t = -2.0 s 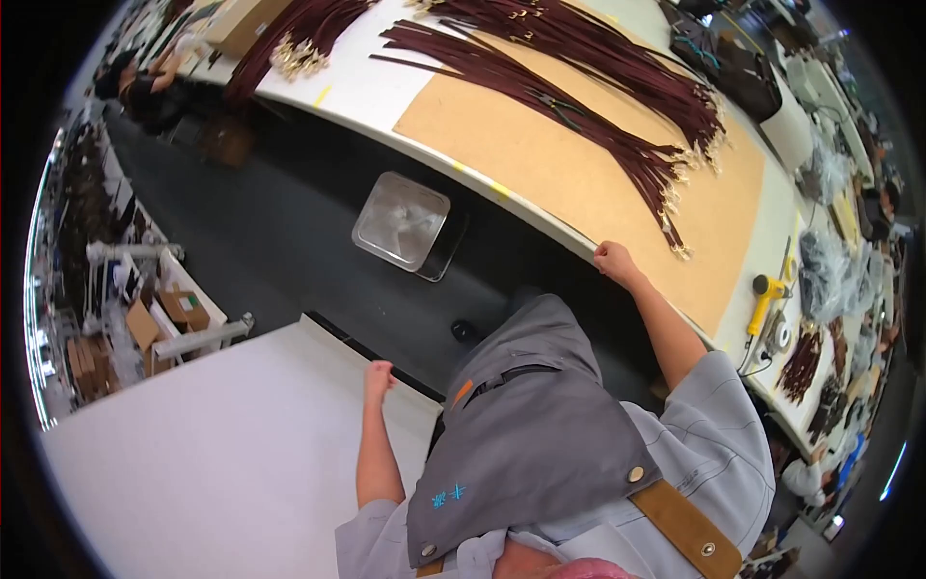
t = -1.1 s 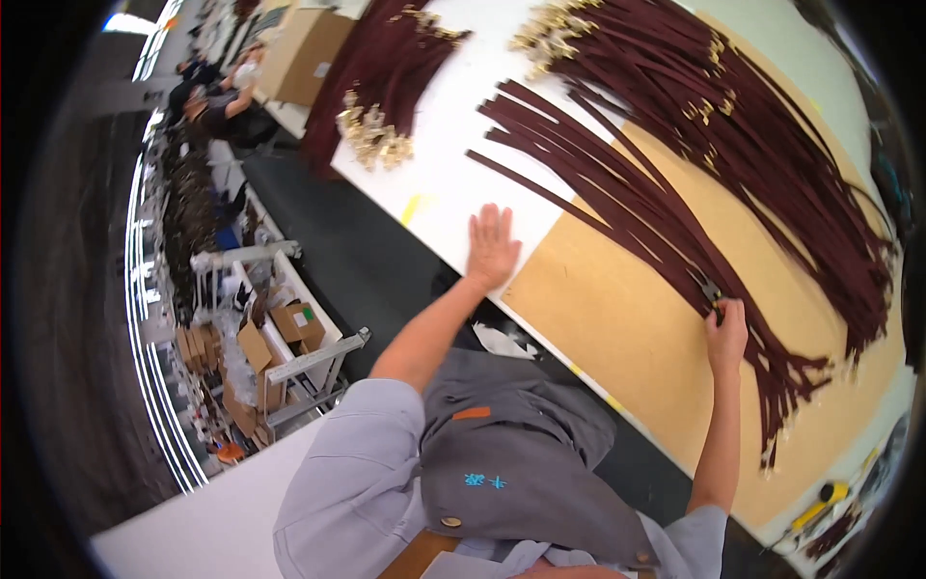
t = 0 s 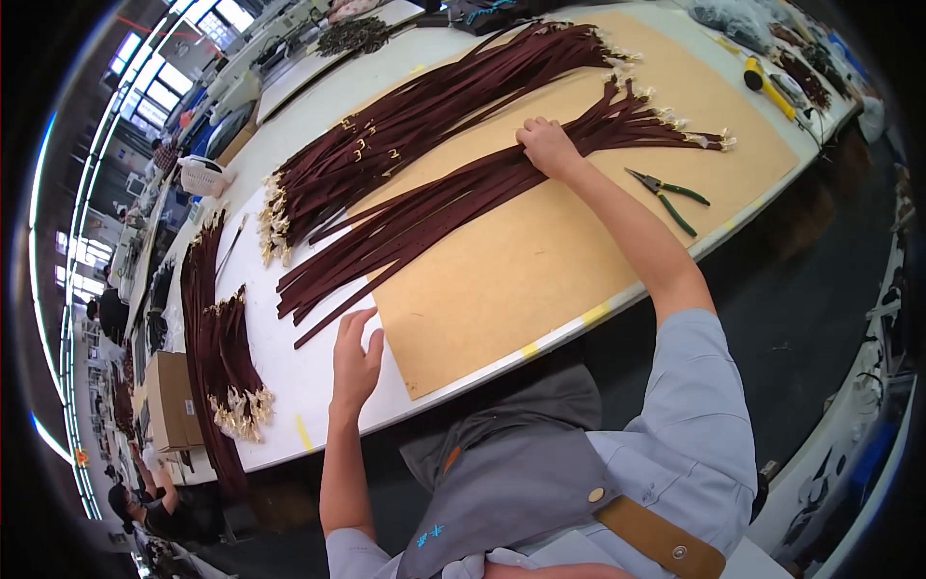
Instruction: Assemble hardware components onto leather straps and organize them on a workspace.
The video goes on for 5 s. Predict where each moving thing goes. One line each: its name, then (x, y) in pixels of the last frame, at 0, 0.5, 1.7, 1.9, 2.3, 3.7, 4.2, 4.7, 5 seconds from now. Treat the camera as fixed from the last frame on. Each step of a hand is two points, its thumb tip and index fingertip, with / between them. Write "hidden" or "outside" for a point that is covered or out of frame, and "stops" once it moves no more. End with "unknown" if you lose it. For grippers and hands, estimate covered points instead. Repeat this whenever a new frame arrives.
short burgundy strap with gold buckle: hidden hidden hidden (236, 362) (297, 323) (308, 349) (307, 339) (305, 338) (307, 329)
long burgundy strap with holes: hidden hidden (418, 263) (427, 255) (390, 258) (438, 224) (423, 252) (428, 262) (427, 260)
left hand: (376, 331)/(371, 310) (417, 226)/(417, 228) (220, 335)/(217, 334) (196, 294)/(196, 292) (342, 294)/(343, 282) (354, 272)/(360, 266) (352, 277)/(363, 262) (347, 282)/(352, 267) (347, 282)/(349, 265)
right hand: (530, 144)/(525, 141) (513, 194)/(520, 180) (416, 269)/(419, 269) (418, 256)/(421, 255) (374, 260)/(375, 262) (396, 259)/(387, 250) (399, 262)/(402, 264) (401, 271)/(406, 274) (401, 271)/(403, 274)

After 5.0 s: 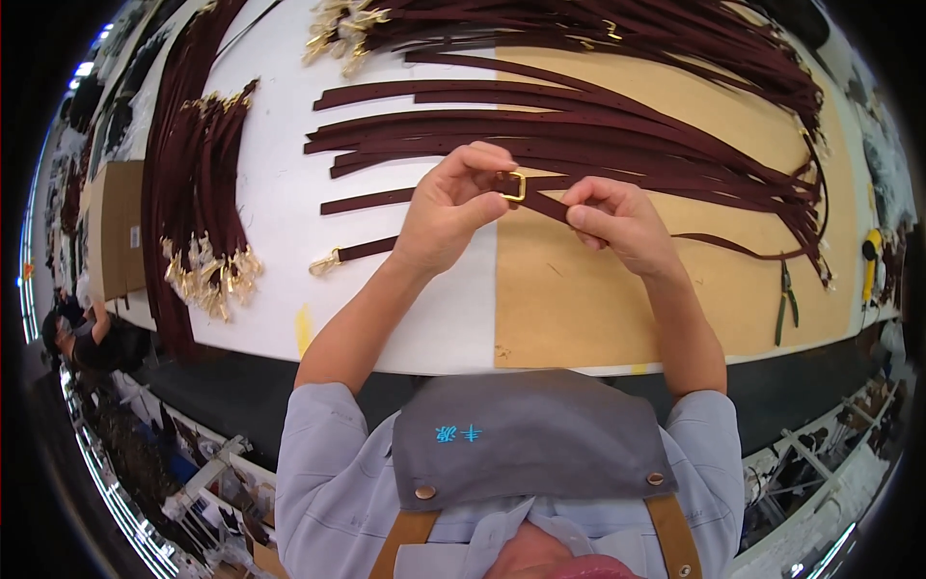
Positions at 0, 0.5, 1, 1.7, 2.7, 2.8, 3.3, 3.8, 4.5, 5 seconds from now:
short burgundy strap with gold buckle: (383, 246) (397, 261) (423, 249) (419, 252) (421, 248) (431, 243) (428, 240) (587, 225) (419, 244) (430, 255)
long burgundy strap with holes: (615, 227) (689, 235) (660, 211) (657, 218) (654, 210) (653, 210) (659, 216) (631, 227) (638, 224) (689, 236)
left hand: (499, 203)/(500, 164) (533, 235)/(525, 203) (622, 200)/(602, 183) (620, 202)/(600, 210) (614, 206)/(596, 211) (615, 207)/(597, 210) (613, 209)/(595, 212) (589, 232)/(584, 230) (579, 231)/(584, 222) (577, 244)/(580, 231)
right hand: (567, 214)/(562, 212) (533, 228)/(529, 217) (795, 186)/(768, 170) (712, 193)/(705, 180) (686, 201)/(687, 188) (684, 200)/(685, 188) (643, 224)/(646, 203) (600, 240)/(617, 225) (631, 220)/(639, 215) (591, 237)/(600, 229)

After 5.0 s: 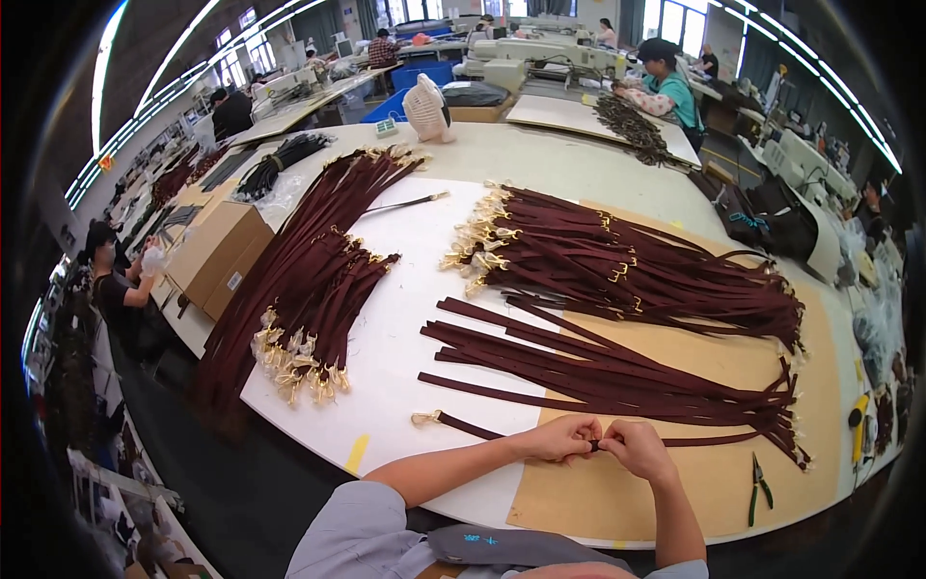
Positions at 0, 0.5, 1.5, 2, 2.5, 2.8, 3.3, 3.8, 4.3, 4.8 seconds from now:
green-handled pliers: (758, 485) (758, 485) (758, 485) (758, 485) (758, 485) (758, 485) (758, 485) (758, 485) (758, 485) (777, 495)
short burgundy strap with gold buckle: (485, 433) (491, 437) (469, 430) (461, 426) (463, 427) (465, 428) (467, 430) (477, 432) (459, 422) (461, 423)
long burgundy strap with holes: (673, 443) (665, 442) (640, 436) (623, 440) (640, 433) stops
left hand: (591, 448)/(595, 440) (588, 445)/(592, 443) (574, 446)/(578, 446) (576, 445)/(573, 449) (578, 444)/(580, 448) (576, 443)/(582, 445) (574, 445)/(581, 447) (579, 450)/(579, 450) (575, 438)/(569, 443) (581, 433)/(575, 441)
right hand: (602, 443)/(610, 440) (603, 446)/(609, 444) (592, 445)/(596, 447) (643, 420)/(642, 423) (598, 444)/(602, 444) (596, 442)/(600, 443) (592, 444)/(596, 446) (596, 450)/(602, 452) (739, 468)/(764, 448) (767, 483)/(763, 490)

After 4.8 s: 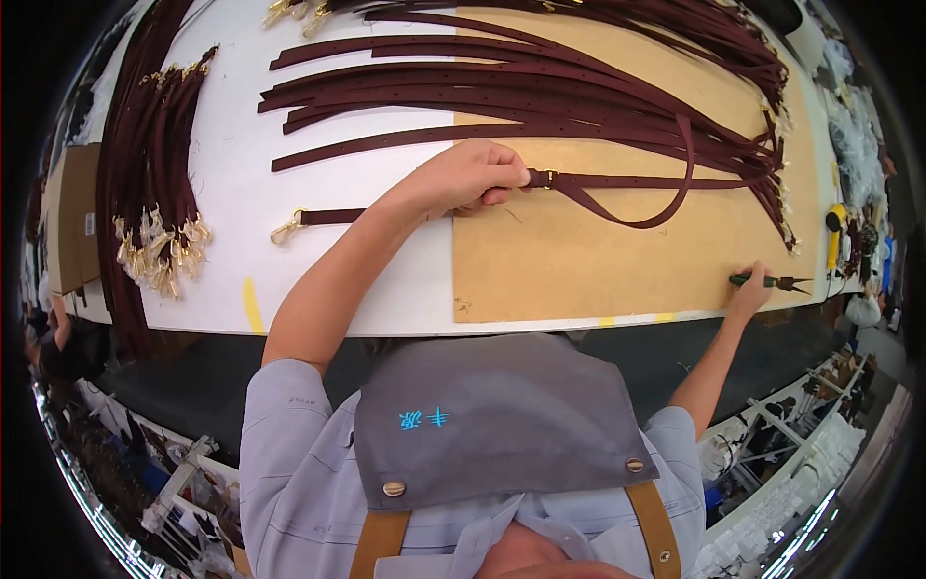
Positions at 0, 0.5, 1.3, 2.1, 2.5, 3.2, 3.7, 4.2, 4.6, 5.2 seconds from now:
green-handled pliers: (770, 281) (753, 226) (646, 179) (631, 187) (625, 187) (742, 242) stops
short burgundy strap with gold buckle: (347, 216) (327, 228) (341, 221) (340, 221) (348, 223) (351, 226) (358, 227) (367, 224) stops
long burgundy strap with holes: (608, 182) (615, 181) (620, 198) (617, 207) (619, 210) (618, 191) (588, 198) (591, 194) (587, 194) (585, 222)
left hand: (524, 180)/(517, 193) (544, 164)/(535, 174) (557, 184)/(561, 189) (553, 185)/(552, 192) (554, 189)/(550, 192) (529, 191)/(525, 196) (530, 199)/(525, 205) (533, 198)/(529, 204) (532, 201)/(531, 207) (531, 207)/(532, 212)
right hand: (756, 259)/(751, 265) (694, 210)/(697, 149) (693, 182)/(676, 121) (660, 179)/(676, 172) (655, 180)/(669, 174) (696, 192)/(695, 184) (585, 195)/(592, 192) (582, 186)/(595, 187) (563, 196)/(574, 197) (561, 207)/(566, 211)

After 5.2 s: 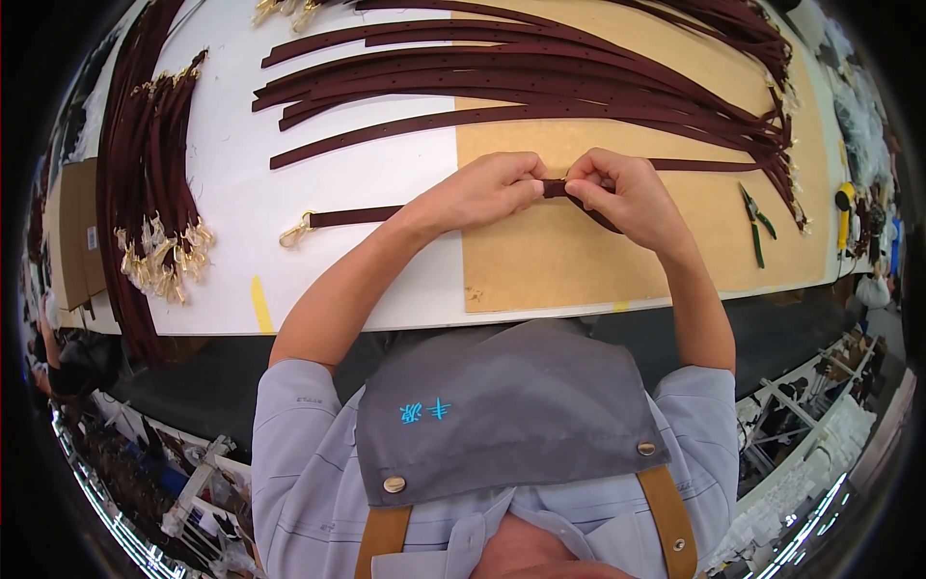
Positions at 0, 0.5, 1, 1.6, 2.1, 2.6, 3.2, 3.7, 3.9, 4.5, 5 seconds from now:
green-handled pliers: (755, 219) (755, 219) (755, 219) (755, 219) (755, 219) (755, 219) (752, 219) (750, 219) (748, 243) (775, 240) (800, 236)
short burgundy strap with gold buckle: (376, 214) (359, 212) (336, 212) (364, 173) (432, 120) (363, 179) (524, 123) (527, 145) (518, 135) (562, 122) (497, 124)
long burgundy strap with holes: (598, 203) (585, 182) (596, 180) (583, 126) (599, 123) (618, 138) (702, 134) (680, 146) (676, 141) (675, 182) (649, 137)
left hand: (541, 188)/(542, 194) (534, 183)/(531, 184) (533, 178)/(528, 174) (508, 149)/(500, 129) (300, 103)/(296, 81) (543, 150)/(537, 154) (496, 135)/(494, 142) (498, 149)/(491, 157) (494, 142)/(477, 150) (512, 134)/(518, 145) (487, 125)/(495, 140)
right hand: (572, 188)/(578, 192) (571, 185)/(580, 189) (557, 141)/(559, 152) (552, 137)/(551, 150) (601, 126)/(598, 132) (618, 138)/(616, 145) (743, 172)/(746, 162) (749, 227)/(769, 219) (746, 242)/(755, 251) (749, 194)/(744, 196) (792, 238)/(788, 225)

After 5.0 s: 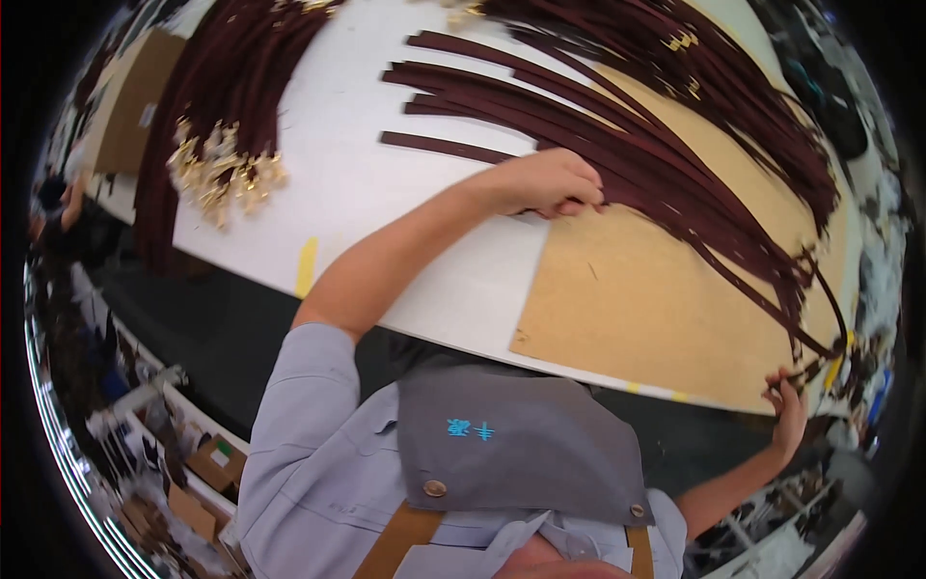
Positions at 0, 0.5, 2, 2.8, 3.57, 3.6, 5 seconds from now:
green-handled pliers: (793, 381) (854, 387) (675, 244) (652, 242) (771, 238) stops
short burgundy strap with gold buckle: (605, 203) (600, 205) (574, 233) (569, 231) (604, 236) (604, 236) (604, 248)
long burgundy strap with holes: (716, 265) (725, 270) (688, 256) (758, 363) (719, 272) (715, 265) (650, 259)
left hand: (598, 201)/(596, 215) (597, 204)/(589, 213) (594, 233)/(603, 242) (601, 230)/(601, 244) (593, 235)/(589, 245) (592, 237)/(588, 246) (604, 243)/(595, 252)
right hand: (786, 380)/(786, 369) (836, 406)/(845, 391) (708, 249)/(713, 208) (669, 241)/(676, 234) (721, 221)/(732, 205) (700, 214)/(712, 199) (630, 255)/(639, 266)

